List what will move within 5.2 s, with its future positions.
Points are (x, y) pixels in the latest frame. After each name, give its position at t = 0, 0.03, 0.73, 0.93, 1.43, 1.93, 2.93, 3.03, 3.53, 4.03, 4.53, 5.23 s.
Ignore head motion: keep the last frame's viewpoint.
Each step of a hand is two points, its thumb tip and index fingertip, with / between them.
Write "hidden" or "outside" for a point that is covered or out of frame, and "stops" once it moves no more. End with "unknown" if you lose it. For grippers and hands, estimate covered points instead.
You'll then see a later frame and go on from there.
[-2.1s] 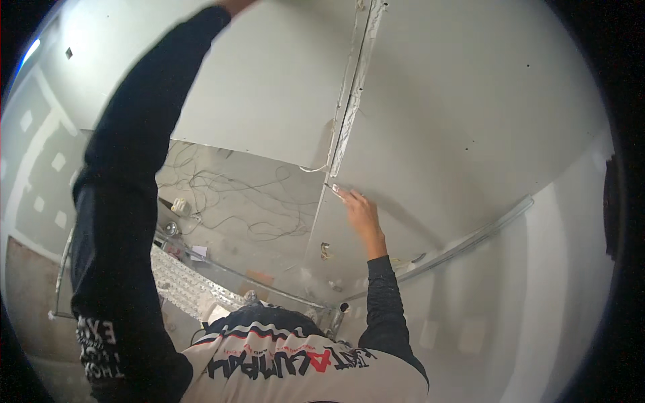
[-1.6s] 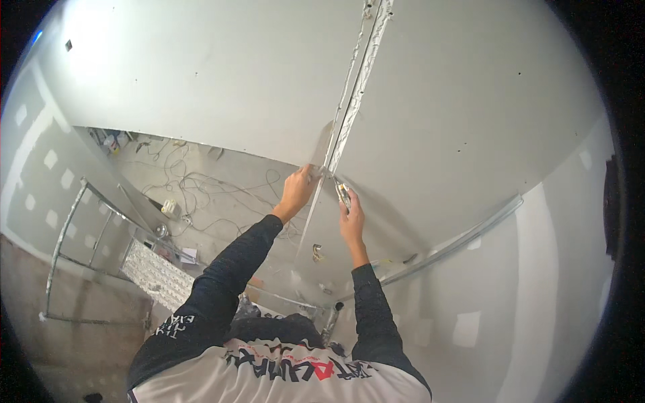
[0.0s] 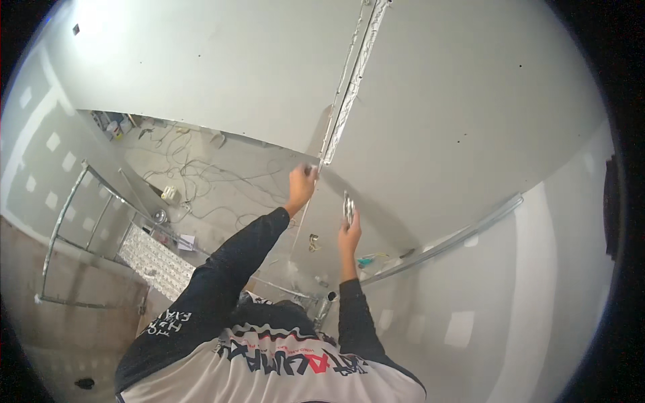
utility knife: (349, 209) (348, 215) (336, 271) (323, 252) (309, 254) (324, 272) (328, 242) (325, 250) (326, 261) (333, 260) (472, 29) hidden
thin drywall paper strip: (313, 168) (312, 164) (318, 154) (317, 153) hidden hidden hidden hidden hidden hidden hidden hidden
left hand: (316, 172)/(309, 172) (318, 168)/(311, 167) (322, 157)/(318, 151) (320, 158)/(316, 150) (318, 154)/(319, 148) (310, 197)/(316, 193) (362, 15)/outside (363, 16)/outside (363, 4)/outside (312, 193)/(325, 192) outside outside
right hand: (341, 214)/(349, 202) (342, 219)/(350, 208) (332, 273)/(343, 267) (318, 259)/(328, 252) (304, 257)/(315, 250) (320, 276)/(329, 271) (323, 246)/(333, 236) (319, 255)/(330, 245) (319, 266)/(330, 258) (326, 264)/(336, 256) (463, 37)/(474, 22) unknown

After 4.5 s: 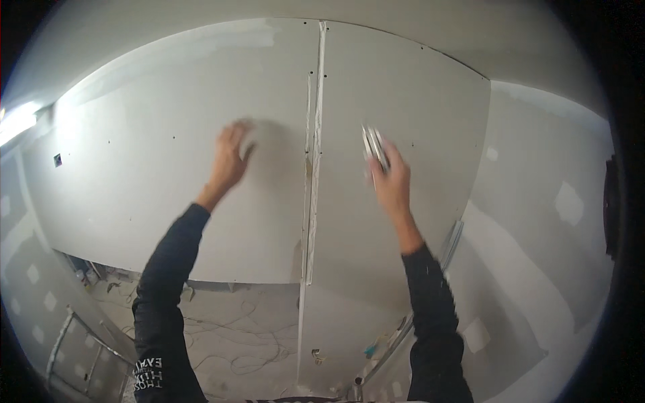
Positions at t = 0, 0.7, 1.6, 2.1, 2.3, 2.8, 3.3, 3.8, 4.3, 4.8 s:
utility knife: (375, 148) (320, 30) (318, 59) (319, 88) (346, 65) (335, 32) (333, 40) (334, 68) (333, 88) (338, 36)
left hand: (254, 143)/(251, 123) (221, 97)/(210, 78) stops
right hand: (372, 158)/(375, 142) (319, 38)/(323, 23) (319, 69)/(323, 52) (321, 97)/(326, 81) (342, 71)/(349, 58) (330, 36)/(336, 28) (328, 46)/(334, 38) (331, 73)/(334, 64) (331, 96)/(334, 86) (335, 38)/(340, 30)

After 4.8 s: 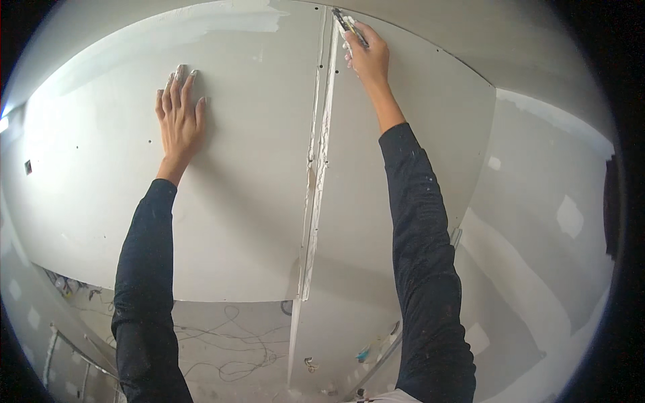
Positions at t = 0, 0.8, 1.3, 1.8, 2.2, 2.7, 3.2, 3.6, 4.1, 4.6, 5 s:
utility knife: (351, 28) (346, 41) (343, 76) (341, 85) (349, 121) (343, 317) (357, 348) (352, 358) (352, 359) (357, 366) (360, 368)
short drywall edge strip: (328, 35) (328, 35) (328, 35) (328, 35) (328, 35) (312, 25) (320, 181) (321, 253) hidden hidden hidden
small drywall offcut: hidden hidden hidden hidden hidden hidden hidden (308, 22) (296, 284) hidden hidden
left hand: (202, 95)/(195, 70) (202, 95)/(195, 69) (201, 95)/(194, 69) (204, 94)/(195, 68) (272, 58)/(279, 32) (303, 53)/(313, 46) (314, 96)/(326, 72) (317, 37)/(323, 12) (329, 85)/(331, 50) (312, 236)/(326, 208) (294, 284)/(316, 273)
right hand: (348, 30)/(352, 23) (342, 46)/(347, 38) (342, 81)/(344, 70) (341, 90)/(343, 76) (346, 128)/(348, 117) (340, 320)/(340, 312) (356, 351)/(357, 344) (351, 360)/(352, 355) (350, 362)/(351, 356) (355, 369)/(357, 363) (357, 371)/(359, 366)

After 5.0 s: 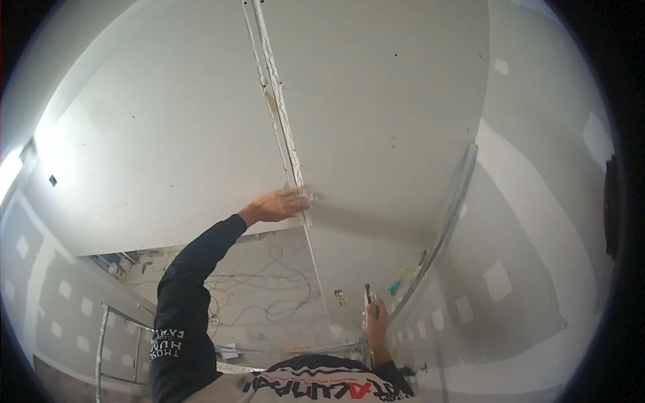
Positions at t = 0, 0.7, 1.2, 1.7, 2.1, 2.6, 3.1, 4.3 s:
utility knife: (372, 300) (374, 302) (375, 302) (382, 307) (388, 306) (382, 305) (368, 299) (367, 299)
left hand: (295, 210)/(314, 198) (278, 89)/(276, 76) (278, 88)/(278, 79) (296, 220)/(302, 213) (296, 165)/(292, 157) (305, 249)/(310, 239) (257, 101)/(255, 81) (241, 68)/(240, 37)
right hand: (368, 304)/(372, 298) (373, 306)/(377, 299) (372, 306)/(377, 300) (378, 310)/(383, 305) (382, 310)/(385, 306) (378, 308)/(383, 304) (365, 302)/(369, 296) (366, 305)/(369, 296)

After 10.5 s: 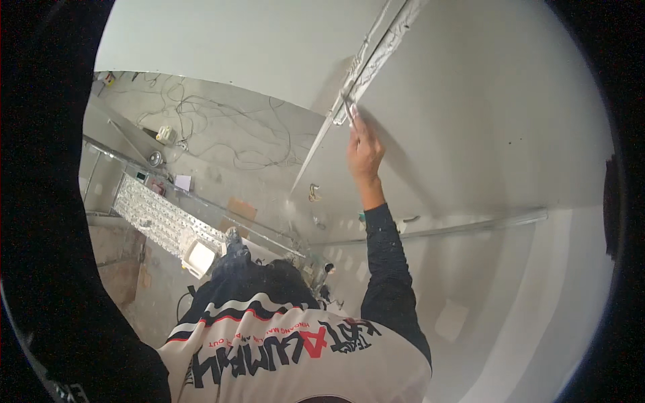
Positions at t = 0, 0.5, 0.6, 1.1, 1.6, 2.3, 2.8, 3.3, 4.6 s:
utility knife: (352, 113) (363, 103) (364, 103) (361, 107) (358, 109) (352, 122) (352, 114) (349, 117) (312, 158)
right hand: (355, 121)/(357, 103) (370, 115)/(369, 99) (369, 119)/(369, 103) (364, 122)/(366, 104) (360, 123)/(361, 108) (357, 136)/(358, 121) (357, 126)/(356, 112) (353, 132)/(353, 116) (306, 158)/(318, 152)

